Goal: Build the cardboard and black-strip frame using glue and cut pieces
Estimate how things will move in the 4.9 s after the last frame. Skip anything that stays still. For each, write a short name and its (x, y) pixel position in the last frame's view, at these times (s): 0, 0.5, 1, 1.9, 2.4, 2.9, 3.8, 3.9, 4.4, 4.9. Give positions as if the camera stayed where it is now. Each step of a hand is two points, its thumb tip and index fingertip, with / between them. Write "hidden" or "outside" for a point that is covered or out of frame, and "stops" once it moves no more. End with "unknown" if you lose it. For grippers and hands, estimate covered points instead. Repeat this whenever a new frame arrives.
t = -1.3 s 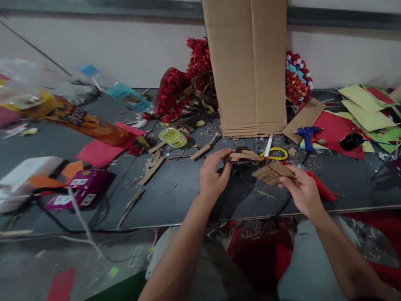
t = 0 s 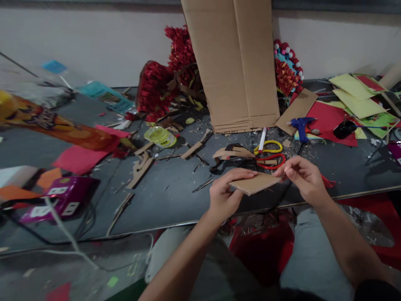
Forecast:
small printed cardboard square: (255, 182) (254, 182) (259, 180) (266, 176) (264, 172) (261, 163) (266, 171) (266, 174) (264, 175) (269, 178)
left hand: (247, 182)/(253, 179) (244, 181)/(252, 178) (251, 184)/(256, 182) (256, 186)/(259, 184) (254, 182)/(256, 179) (248, 174)/(247, 168) (244, 173)/(241, 169) (244, 173)/(241, 170) (244, 177)/(244, 179) (255, 187)/(252, 186)
right hand: (285, 170)/(283, 174) (282, 176)/(273, 175) (284, 172)/(278, 175) (288, 162)/(286, 164) (280, 169)/(281, 165) (268, 176)/(274, 172) (261, 189)/(258, 176) (261, 189)/(257, 174) (267, 182)/(265, 171) (270, 180)/(264, 176)

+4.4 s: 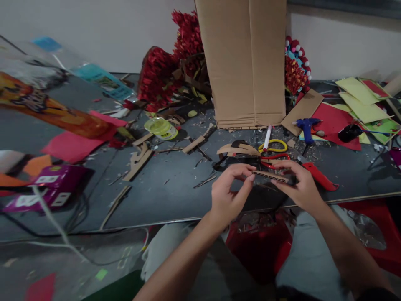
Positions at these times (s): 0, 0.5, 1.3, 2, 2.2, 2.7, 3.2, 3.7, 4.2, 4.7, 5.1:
small printed cardboard square: (271, 176) (276, 179) (272, 180) (267, 178) (274, 174) (258, 173) (274, 167) (249, 121) (237, 128) (239, 139) (242, 140)
cardboard and black-strip frame: (237, 153) (237, 153) (237, 153) (237, 153) (237, 153) (237, 153) (237, 153) (237, 153) (250, 159) (247, 165) (246, 168)
left hand: (251, 176)/(251, 178) (262, 187)/(260, 186) (252, 179)/(255, 182) (251, 172)/(249, 177) (257, 175)/(253, 172) (256, 180)/(251, 179) (243, 182)/(246, 172) (230, 152)/(217, 136) (232, 158)/(232, 151) (230, 158)/(222, 149) (229, 160)/(222, 152)
right hand: (273, 182)/(271, 171) (275, 180)/(270, 176) (268, 183)/(265, 182) (268, 183)/(267, 174) (279, 172)/(278, 161) (272, 178)/(270, 165) (281, 171)/(282, 152) (259, 123)/(259, 106) (247, 130)/(244, 113) (249, 141)/(244, 125) (251, 142)/(247, 126)

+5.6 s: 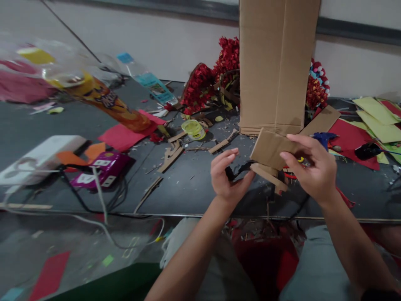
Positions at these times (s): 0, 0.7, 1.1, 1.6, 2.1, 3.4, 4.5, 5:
small printed cardboard square: (273, 149) (299, 134) (310, 126) (317, 124) (332, 119) (346, 119) (329, 123) (326, 139)
cardboard and black-strip frame: (263, 176) (232, 207) (277, 173) (298, 167) (298, 164) (294, 163) (295, 148) (294, 149)
left hand: (254, 168)/(234, 157) (239, 175)/(217, 142) (261, 165)/(243, 144) (269, 170)/(270, 165) (318, 191)/(320, 190) (290, 160)/(284, 148) (272, 141)/(271, 143) (285, 128)/(284, 135)
right hand: (285, 155)/(287, 138) (305, 143)/(323, 124) (317, 133)/(329, 117) (326, 130)/(336, 115) (345, 125)/(352, 108) (361, 124)/(368, 99) (335, 126)/(343, 110) (336, 140)/(334, 137)

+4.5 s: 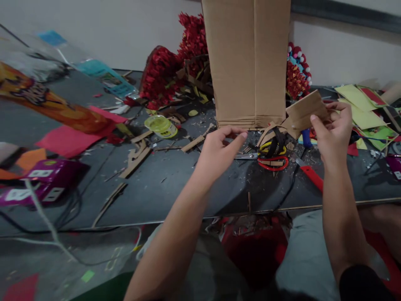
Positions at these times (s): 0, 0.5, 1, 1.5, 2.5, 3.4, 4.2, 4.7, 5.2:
small printed cardboard square: (307, 111) (304, 128) (300, 129) (287, 128) (282, 138) (293, 119) (284, 125) (277, 133) (269, 136)
cardboard and black-strip frame: (273, 140) (273, 141) (275, 129) (239, 145) (248, 140) (228, 124) (224, 119) (227, 121) (224, 119)
left hand: (246, 134)/(247, 136) (263, 119)/(263, 127) (265, 114)/(263, 120) (215, 131)/(217, 132) (231, 139)/(227, 135) (199, 128)/(195, 126) (196, 128)/(193, 125) (201, 127)/(197, 126) (199, 123)/(194, 127)
right hand: (313, 114)/(321, 97) (314, 129)/(312, 126) (311, 128)/(310, 127) (297, 129)/(298, 128) (291, 139)/(295, 140) (292, 137)/(293, 137) (290, 132)/(298, 132) (284, 136)/(293, 137) (281, 135)/(288, 138)

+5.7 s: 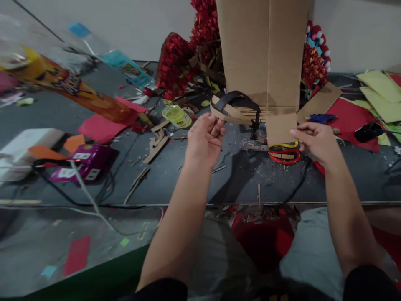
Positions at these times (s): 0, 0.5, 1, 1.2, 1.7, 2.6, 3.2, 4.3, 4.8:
small printed cardboard square: (281, 130) (288, 129) (290, 132) (289, 132) (288, 134) (340, 116) (289, 137) (296, 127) (282, 141)
cardboard and black-strip frame: (236, 110) (239, 112) (242, 115) (242, 114) (245, 116) (247, 117) (247, 116) (246, 116) (243, 117)
left hand: (212, 112)/(207, 117) (216, 115)/(210, 118) (222, 117)/(215, 120) (223, 117)/(215, 120) (224, 119)/(219, 120) (225, 120)/(218, 120) (226, 119)/(220, 121) (225, 116)/(219, 120) (224, 120)/(217, 120)
right hand: (293, 129)/(298, 132) (306, 129)/(307, 132) (299, 131)/(302, 133) (299, 132)/(303, 134) (305, 135)/(305, 136) (314, 125)/(309, 130) (300, 132)/(304, 135) (297, 134)/(300, 138) (286, 141)/(291, 142)

